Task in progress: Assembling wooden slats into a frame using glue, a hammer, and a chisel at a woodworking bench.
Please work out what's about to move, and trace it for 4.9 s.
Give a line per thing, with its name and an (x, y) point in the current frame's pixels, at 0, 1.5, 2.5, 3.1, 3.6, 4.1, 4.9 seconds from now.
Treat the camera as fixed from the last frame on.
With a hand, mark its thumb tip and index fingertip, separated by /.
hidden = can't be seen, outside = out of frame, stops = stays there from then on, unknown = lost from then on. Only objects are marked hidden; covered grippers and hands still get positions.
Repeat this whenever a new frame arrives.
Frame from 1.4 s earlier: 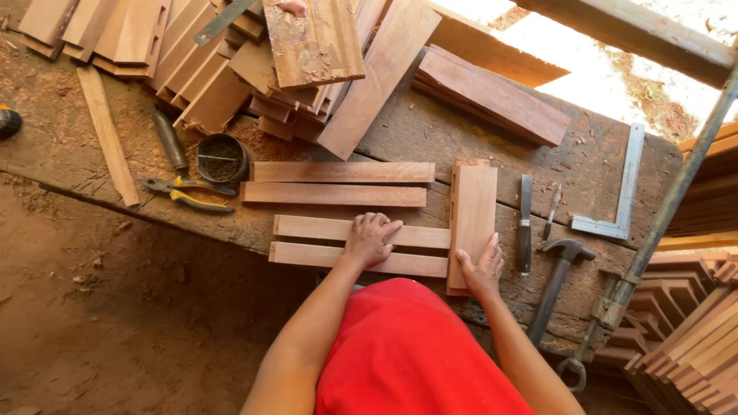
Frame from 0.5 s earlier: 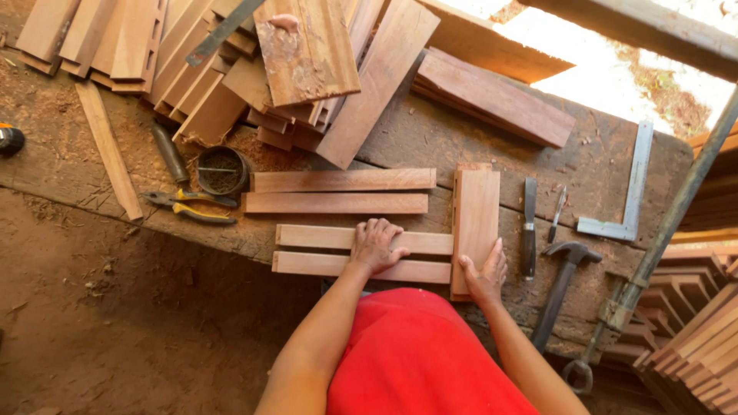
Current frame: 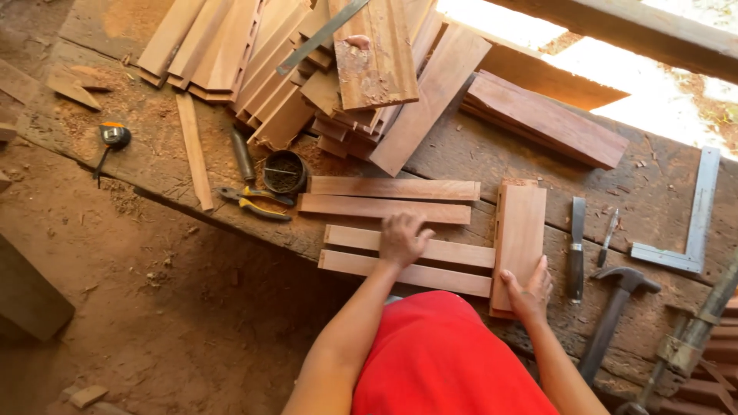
wooden slat: (384, 209) (400, 214) (405, 220) stops
wide mortised wooden rail: (519, 248) (517, 246) (516, 245) (515, 251) (509, 252) stops
left hand: (433, 232)/(426, 218) (406, 228)/(410, 206) (417, 235)/(419, 216) (416, 210)/(412, 192) (413, 206)/(406, 184) (422, 197)/(410, 193) (421, 196)/(422, 174)
right hand: (501, 273)/(545, 256) (502, 271)/(543, 253) (499, 269)/(541, 250) (499, 275)/(540, 257) (494, 277)/(535, 262) stops

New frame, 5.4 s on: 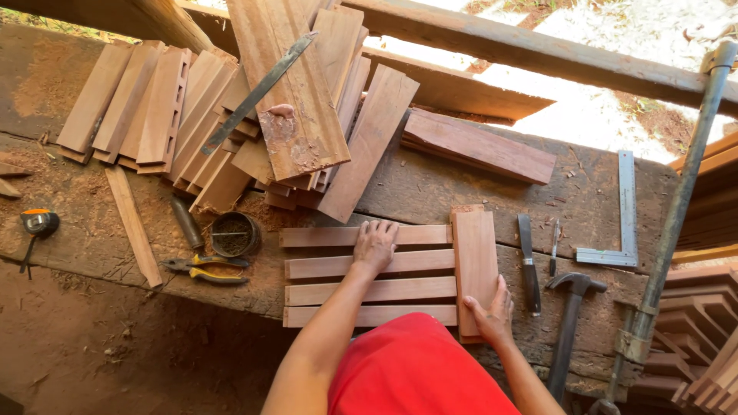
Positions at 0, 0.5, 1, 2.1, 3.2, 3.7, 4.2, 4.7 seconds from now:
wooden slat: (370, 316) (370, 316) (370, 316) (364, 301) (369, 316) stops
left hand: (393, 243)/(394, 223) (395, 245)/(396, 225) (399, 242)/(400, 220) (392, 299)/(390, 280) (305, 280)/(276, 279) (313, 284)/(277, 284) (319, 295)/(272, 293) (317, 295)/(274, 299)
right hand: (467, 299)/(502, 278) (466, 298)/(502, 277) (461, 297)/(495, 272) (451, 287)/(498, 260) (446, 342)/(490, 305) (446, 331)/(491, 304) (448, 339)/(491, 300) (443, 329)/(491, 298)

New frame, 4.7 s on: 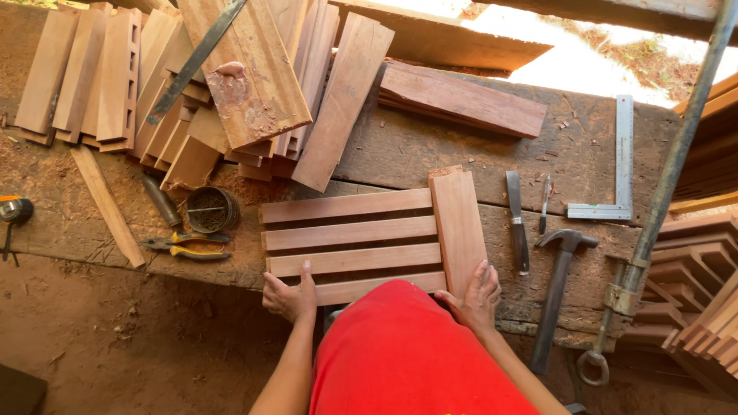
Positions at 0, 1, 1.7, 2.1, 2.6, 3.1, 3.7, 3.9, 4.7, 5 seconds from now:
pale wooden slat: (353, 259) (365, 260) (368, 259) (364, 264) (349, 260) stops
left hand: (308, 267)/(266, 274) (299, 268)/(270, 272) (302, 258)/(268, 253) (291, 254)/(268, 245) (308, 248)/(286, 227) (316, 252)/(289, 232) (317, 273)/(300, 251) (317, 277)/(300, 256) (278, 278)/(250, 279) (295, 286)/(256, 282)
right hand: (436, 293)/(483, 260) (456, 283)/(493, 262) (453, 288)/(492, 265) (448, 292)/(486, 269) (451, 258)/(491, 257) (452, 258)/(484, 259) (442, 257)/(480, 251) stops

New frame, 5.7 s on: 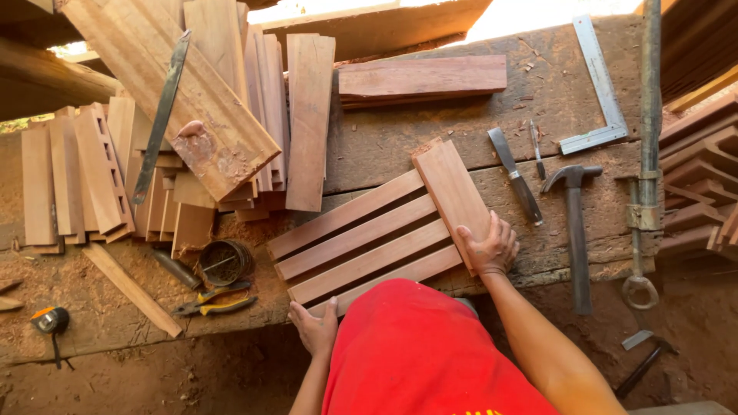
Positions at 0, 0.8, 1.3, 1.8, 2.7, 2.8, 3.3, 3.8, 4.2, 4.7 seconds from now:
claw hammer: (575, 226) (575, 226) (575, 226) (575, 226) (575, 226) (575, 226) (587, 236) (571, 283) (557, 292) (551, 295)
left hand: (331, 300)/(292, 305) (345, 311)/(316, 302) (342, 310)/(316, 298) (346, 309)/(328, 293) (350, 313)/(330, 296) (353, 310)/(329, 294) (408, 268)/(388, 243) stops
right hand: (458, 228)/(494, 213) (455, 226)/(489, 210) (454, 225)/(489, 209) (454, 224)/(491, 205) (465, 221)/(490, 202) (516, 208)/(531, 200) (572, 218)/(584, 204) (559, 266)/(559, 245) (549, 278)/(546, 256) (545, 283)/(543, 261)

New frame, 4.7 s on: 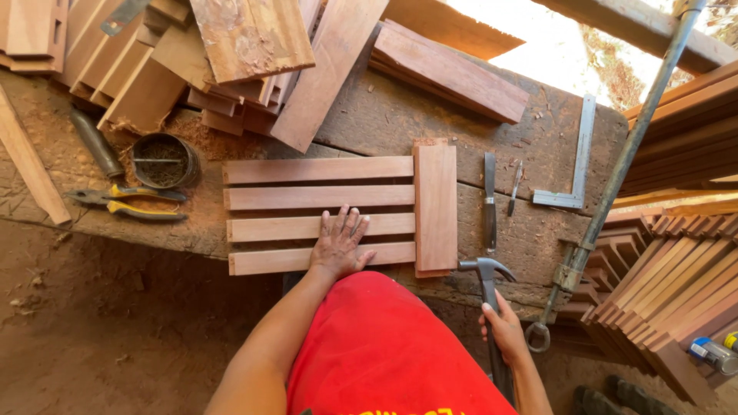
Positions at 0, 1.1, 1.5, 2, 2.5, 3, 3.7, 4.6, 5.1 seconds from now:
claw hammer: (492, 319) (536, 268) (526, 273) (518, 303) (411, 316) (425, 300) (405, 198) (520, 279) (556, 264)
left hand: (373, 253)/(364, 216) (359, 268)/(359, 220) (368, 265)/(355, 212) (351, 235)/(320, 192) (351, 237)/(325, 191) (351, 237)/(325, 192) (314, 201)/(284, 167) (310, 197)/(279, 165) (293, 208)/(258, 181)
right hand: (487, 307)/(489, 288) (424, 269)/(458, 230) (506, 281)/(531, 275) (490, 318)/(498, 305) (421, 306)/(422, 303) (416, 307)/(418, 305) (386, 194)/(394, 177) (509, 266)/(517, 264) (534, 254)/(550, 251)

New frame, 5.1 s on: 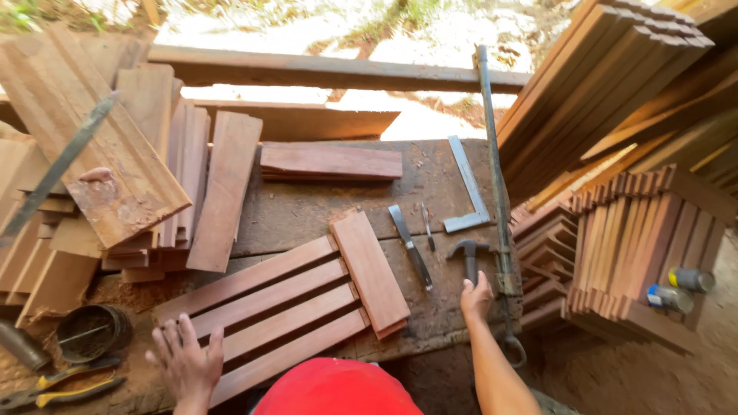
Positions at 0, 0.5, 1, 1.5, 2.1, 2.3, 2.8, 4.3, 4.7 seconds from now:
claw hammer: (473, 282) (482, 269) (482, 269) (482, 269) (482, 269) (482, 269) (482, 269) hidden hidden
black-handled putty knife: (411, 247) (408, 247) (445, 196) (437, 194) stops
pen: (428, 227) (428, 227) (428, 227) (428, 227) (452, 193) (455, 195) (460, 205) stops
long flat metal blade: (55, 168) (55, 168) (55, 168) (55, 168) (55, 168) (55, 168) (55, 168) (92, 242) (358, 254)
right hand: (466, 281)/(479, 272) (406, 269)/(416, 246) (439, 213)/(445, 197) (421, 251)/(420, 234) (449, 206)/(448, 195) (449, 195)/(455, 192) (352, 293)/(376, 254) (355, 285)/(360, 262) (334, 267)/(331, 248)

